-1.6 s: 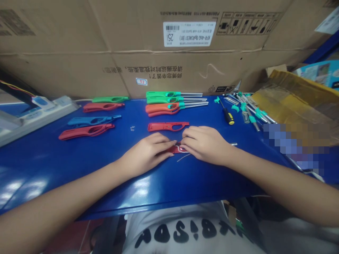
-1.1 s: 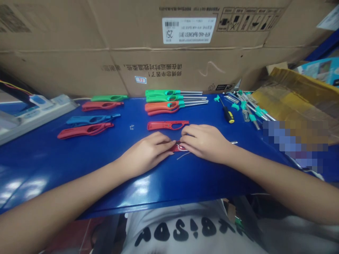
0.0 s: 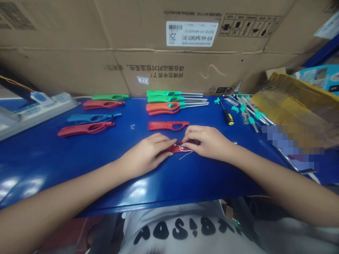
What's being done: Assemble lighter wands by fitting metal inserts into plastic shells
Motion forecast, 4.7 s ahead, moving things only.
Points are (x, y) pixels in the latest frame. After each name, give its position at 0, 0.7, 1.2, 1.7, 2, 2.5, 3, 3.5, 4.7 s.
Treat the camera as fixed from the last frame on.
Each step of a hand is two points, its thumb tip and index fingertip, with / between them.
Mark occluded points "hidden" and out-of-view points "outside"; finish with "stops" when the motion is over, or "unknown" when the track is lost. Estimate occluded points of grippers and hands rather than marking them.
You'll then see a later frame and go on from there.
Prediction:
left hand: (172, 153)/(180, 142) (173, 153)/(180, 148) (174, 154)/(179, 151) (168, 152)/(174, 148) (168, 152)/(173, 147) (167, 150)/(172, 146) (167, 150)/(172, 146) stops
right hand: (184, 144)/(184, 146) (183, 144)/(186, 144) (183, 144)/(184, 147) (203, 147)/(202, 146) (202, 144)/(198, 147) (202, 143)/(200, 145) (201, 143)/(200, 143) (202, 142)/(195, 143) (206, 144)/(201, 146)

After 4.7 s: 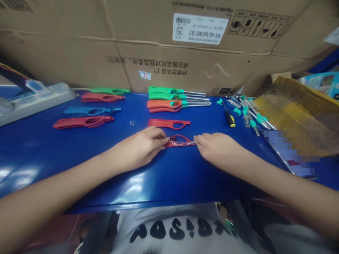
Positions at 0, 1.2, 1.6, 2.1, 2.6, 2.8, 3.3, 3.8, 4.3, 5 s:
metal tube with green collar and wires: (210, 142) (204, 145) (203, 147) (203, 144) (202, 147) (203, 147) (205, 146) (204, 145) (206, 144) (212, 142)
small green plastic trigger: (237, 111) (237, 111) (237, 111) (237, 111) (237, 111) (237, 111) (237, 111) (237, 111) (237, 111) (226, 111)
left hand: (166, 146)/(172, 143) (169, 150)/(175, 148) (170, 155)/(174, 154) (170, 156)/(172, 152) (169, 156)/(172, 153) (168, 156)/(172, 153) (163, 155)/(175, 150) (161, 154)/(175, 151) (162, 152)/(177, 150) (165, 152)/(177, 147)
right hand: (206, 145)/(200, 147) (187, 146)/(188, 144) (188, 147)/(189, 146) (187, 148)/(188, 148) (188, 150)/(184, 152) (189, 149)/(186, 151) (190, 148)/(183, 148) (187, 150)/(181, 149) (187, 152)/(182, 150) (239, 115)/(234, 111)

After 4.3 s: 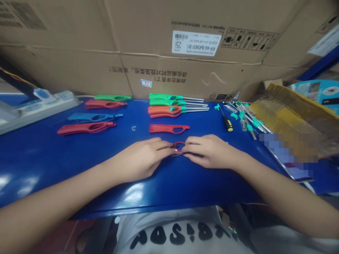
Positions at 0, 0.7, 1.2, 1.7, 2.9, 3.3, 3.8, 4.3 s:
red plastic lighter shell half: (174, 148) (175, 147) (171, 148) (169, 148) (166, 152) stops
small green plastic trigger: (234, 116) (223, 116) (215, 116) (194, 134) (179, 150) (178, 150) (178, 150) (177, 153)
left hand: (163, 156)/(178, 154) (166, 156)/(178, 151) (169, 151)/(176, 144) (170, 153)/(176, 145) (172, 156)/(175, 150) (173, 156)/(175, 150) (173, 155)/(176, 147) (174, 159)/(177, 152)
right hand: (187, 155)/(182, 154) (236, 120)/(231, 116) (217, 113)/(209, 111) (197, 135)/(201, 132) (186, 152)/(186, 154) (187, 152)/(186, 156) (188, 154)/(187, 156) (183, 154)/(181, 152)

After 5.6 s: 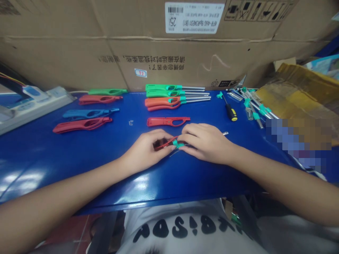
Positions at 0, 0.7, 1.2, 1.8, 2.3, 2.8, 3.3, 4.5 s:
red plastic lighter shell half: (165, 144) (163, 149) (161, 149) (161, 150) (162, 148) (165, 145) stops
left hand: (176, 147)/(176, 143) (171, 152)/(170, 146) (166, 147)/(173, 146) (164, 147)/(171, 148) (166, 148)/(170, 148) (173, 146)/(174, 140) (171, 142)/(174, 137) (172, 142)/(175, 137)
right hand: (180, 147)/(180, 141) (180, 151)/(179, 147) (179, 151)/(179, 147) (180, 153)/(179, 147) (179, 153)/(180, 148) (186, 152)/(186, 141) (195, 140)/(191, 141) (191, 140)/(192, 142)

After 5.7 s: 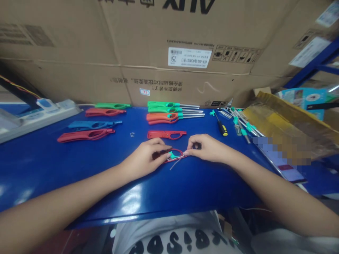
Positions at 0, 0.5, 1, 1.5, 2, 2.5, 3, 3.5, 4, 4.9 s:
clear gas cartridge: (238, 130) (237, 124) (221, 119) (178, 154) (168, 147) (169, 148) (171, 152) stops
left hand: (170, 154)/(175, 148) (157, 163)/(167, 153) (169, 157)/(174, 146) (174, 161)/(180, 152) (172, 151)/(172, 153) (174, 151)/(171, 154) (174, 155)/(174, 157) stops
right hand: (183, 154)/(188, 155) (234, 126)/(236, 122) (220, 116)/(223, 114) (177, 157)/(176, 151) (184, 152)/(181, 150) (182, 160)/(182, 160) (180, 156)/(182, 154) (177, 154)/(181, 154) (178, 152)/(181, 155) (179, 153)/(180, 155)

